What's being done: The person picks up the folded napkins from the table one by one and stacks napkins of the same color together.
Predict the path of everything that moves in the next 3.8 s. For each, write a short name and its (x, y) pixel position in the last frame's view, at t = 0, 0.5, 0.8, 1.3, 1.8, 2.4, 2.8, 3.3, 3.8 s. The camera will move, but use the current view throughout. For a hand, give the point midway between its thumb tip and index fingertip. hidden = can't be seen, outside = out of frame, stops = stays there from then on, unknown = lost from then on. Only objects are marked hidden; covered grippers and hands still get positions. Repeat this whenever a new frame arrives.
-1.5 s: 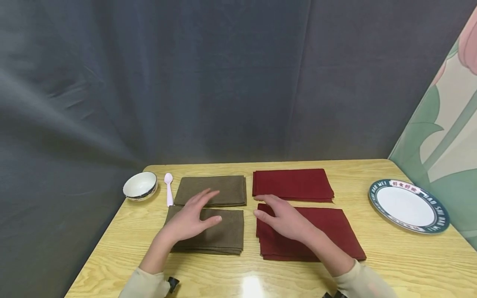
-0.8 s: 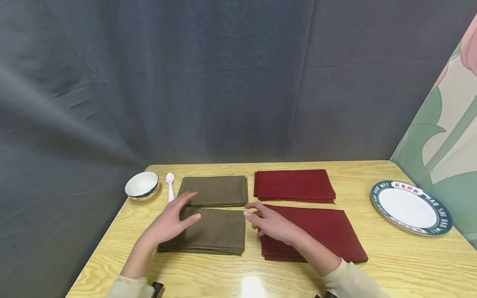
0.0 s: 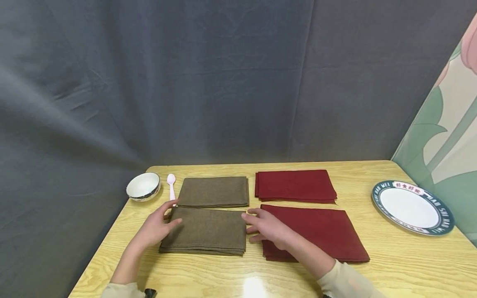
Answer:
folded olive-brown napkin: (206, 230) (206, 230) (206, 230) (205, 230) (205, 231) (203, 231) (205, 227) (207, 219) (210, 214)
left hand: (185, 211) (178, 215) (179, 216) (181, 219) (182, 216) (181, 215) (181, 212) (179, 205) (182, 200)
right hand: (250, 214) (248, 219) (248, 221) (247, 220) (246, 219) (246, 217) (249, 213) (250, 206) (252, 202)

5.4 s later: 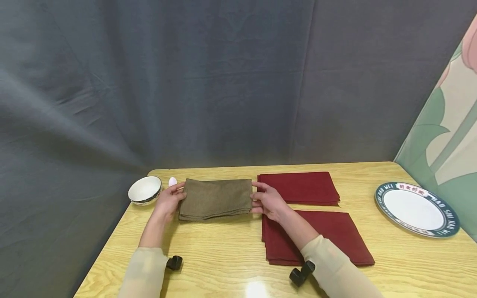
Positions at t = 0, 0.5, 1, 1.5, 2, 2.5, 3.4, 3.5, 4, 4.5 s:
left hand: (191, 189) (191, 183) (189, 182) (189, 183) (187, 182) (193, 179) (231, 187) (233, 188) (246, 198) (256, 206)
right hand: (257, 189) (256, 185) (256, 184) (257, 183) (264, 180) (275, 180) (303, 191) (305, 193) (314, 200) (327, 205)

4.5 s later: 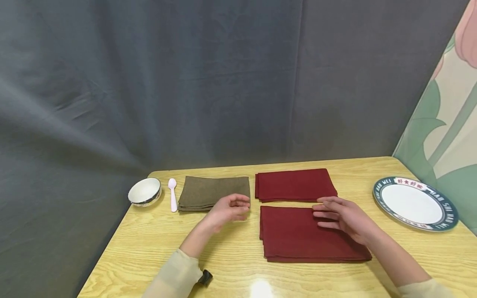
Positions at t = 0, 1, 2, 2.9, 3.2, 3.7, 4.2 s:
folded dark red napkin: (312, 233) (312, 233) (312, 234) (314, 237) (313, 236) (309, 230) (306, 226)
left hand: (254, 204) (265, 213) (270, 215) (272, 217) (270, 214) (269, 210) (267, 207)
right hand: (324, 202) (355, 209) (348, 216) (347, 219) (348, 220) (348, 214) (347, 209)

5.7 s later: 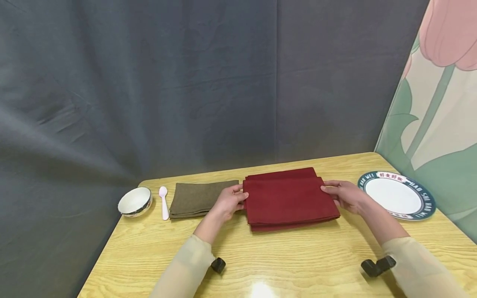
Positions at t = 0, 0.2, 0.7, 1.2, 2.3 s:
folded dark red napkin: (289, 202) (288, 199) (286, 194) (286, 189) (287, 186)
left hand: (252, 189) (251, 187) (252, 183) (253, 179) (255, 175)
right hand: (325, 186) (324, 184) (321, 179) (321, 175) (321, 172)

